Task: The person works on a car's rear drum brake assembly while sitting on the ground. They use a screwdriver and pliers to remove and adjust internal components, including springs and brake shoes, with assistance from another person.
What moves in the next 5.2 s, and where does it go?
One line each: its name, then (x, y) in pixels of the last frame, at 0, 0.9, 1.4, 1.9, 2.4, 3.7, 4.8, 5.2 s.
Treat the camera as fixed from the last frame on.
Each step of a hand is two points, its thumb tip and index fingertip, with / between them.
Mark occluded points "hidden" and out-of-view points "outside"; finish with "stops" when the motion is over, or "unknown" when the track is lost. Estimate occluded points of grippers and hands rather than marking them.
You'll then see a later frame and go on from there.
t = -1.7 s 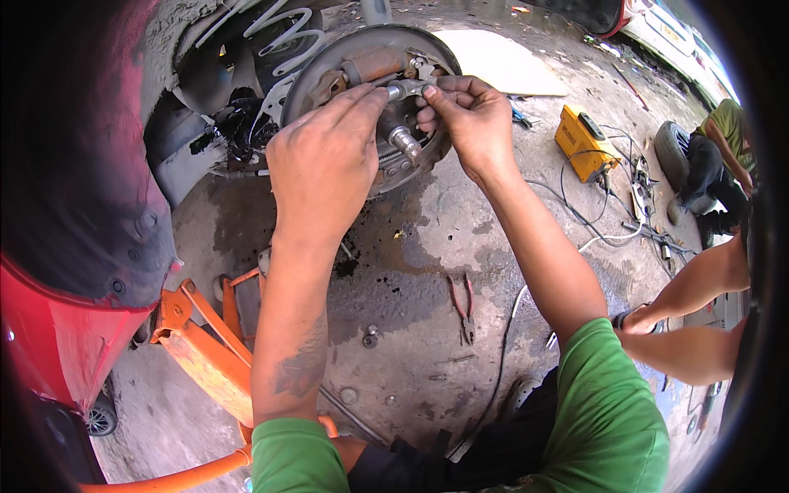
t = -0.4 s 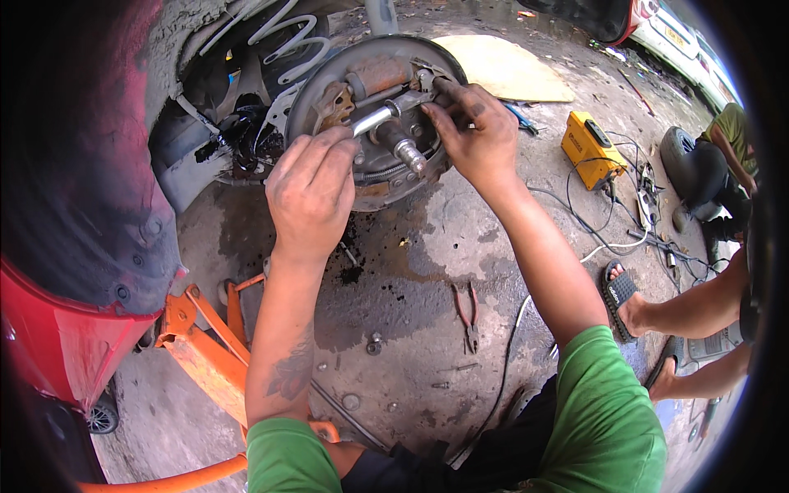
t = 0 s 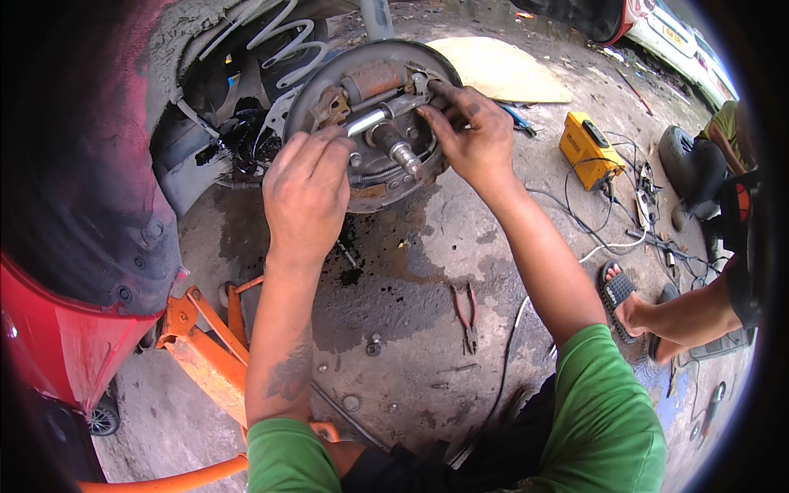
silver brake adjuster strut: (380, 115) (386, 112) (384, 111) (386, 111) (380, 105) (376, 113) (372, 126) (367, 125)
left hand: (334, 157)/(344, 144) (345, 161)/(359, 129) (344, 159)/(356, 133) (345, 154)/(356, 139) (351, 156)/(359, 139) (340, 159)/(341, 137) (326, 156)/(295, 173) (320, 154)/(291, 171)
right hand: (426, 113)/(433, 87) (426, 114)/(431, 85) (425, 114)/(433, 90) (428, 113)/(434, 87) (386, 142)/(371, 119) (383, 144)/(384, 116) (385, 129)/(394, 120) (382, 125)/(394, 115)

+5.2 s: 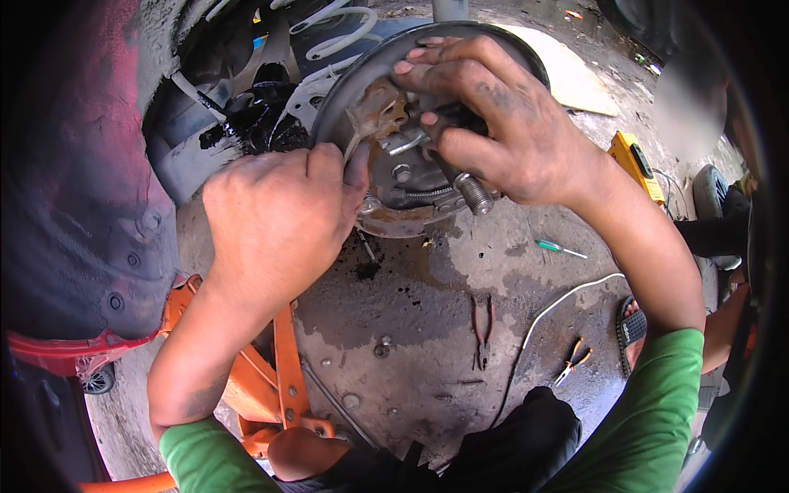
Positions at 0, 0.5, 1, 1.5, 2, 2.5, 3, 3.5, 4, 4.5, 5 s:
silver brake adjuster strut: (428, 134) (424, 133) (424, 132) (455, 115) (424, 137) (432, 139) (425, 132) (423, 135) (429, 131) (459, 118) (458, 117)
left hand: (359, 164)/(317, 187) (361, 160)/(316, 185) (401, 129)/(436, 168) (406, 124)/(441, 150) (419, 144)/(439, 152) (409, 161)/(395, 142) (405, 169)/(411, 147) (390, 166)/(346, 186) (421, 127)/(460, 156) (429, 120)/(468, 142) (429, 122)/(470, 141)
right hand: (448, 137)/(469, 130) (457, 154)/(451, 124) (452, 145)/(451, 126) (512, 166)/(513, 158) (473, 164)/(434, 121) (471, 161)/(448, 124) (462, 162)/(433, 127) (466, 158)/(458, 137) (481, 155)/(459, 125) (541, 99)/(546, 44) (514, 95)/(535, 55)

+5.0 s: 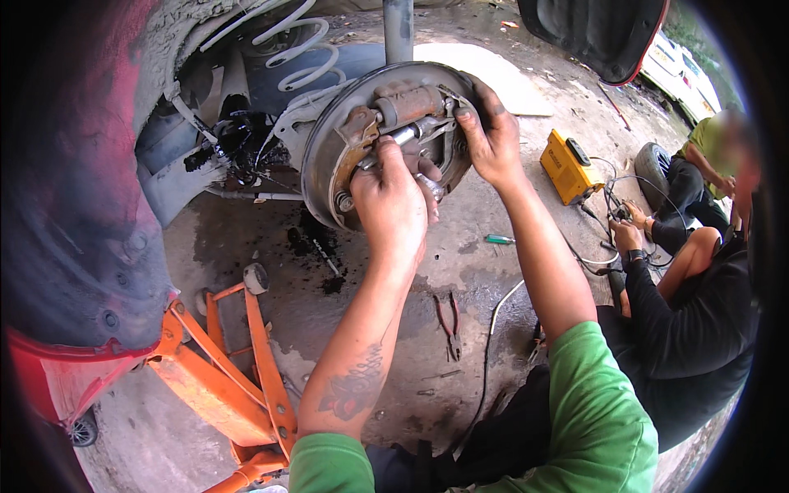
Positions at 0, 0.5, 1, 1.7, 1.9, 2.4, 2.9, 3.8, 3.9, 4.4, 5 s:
silver brake adjuster strut: (409, 132) (409, 130) (411, 132) (406, 131) (407, 131) (408, 131) (407, 131) (398, 146) (398, 145) (398, 145) (401, 139)
left hand: (388, 137)/(420, 149) (382, 132)/(422, 149) (384, 135)/(429, 152) (376, 136)/(412, 135) (378, 136)/(404, 136) (392, 131)/(421, 139) (399, 133)/(425, 139) (380, 142)/(407, 138) (370, 145)/(401, 138) (386, 141)/(423, 138) (393, 135)/(431, 134)
right hand: (451, 110)/(468, 75) (458, 108)/(470, 80) (458, 112)/(469, 83) (456, 118)/(469, 84) (454, 117)/(467, 84) (458, 113)/(468, 87) (460, 113)/(469, 94) (450, 128)/(453, 95) (451, 128)/(455, 94) (442, 123)/(452, 86) (452, 119)/(460, 86)

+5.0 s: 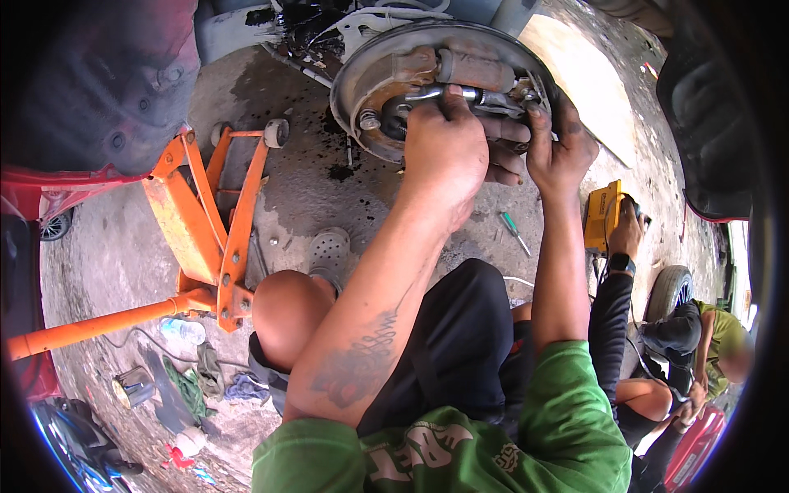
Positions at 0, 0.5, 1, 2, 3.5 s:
silver brake adjuster strut: (459, 94) (461, 96) (469, 98) (465, 103) (439, 113)
left hand: (452, 86)/(492, 107) (444, 87)/(491, 116) (456, 94)/(495, 112) (451, 97)/(476, 106) (425, 97)/(438, 114)
right hand: (524, 106)/(553, 84) (535, 122)/(549, 91) (539, 121)/(546, 93) (538, 124)/(545, 92) (530, 122)/(556, 134)

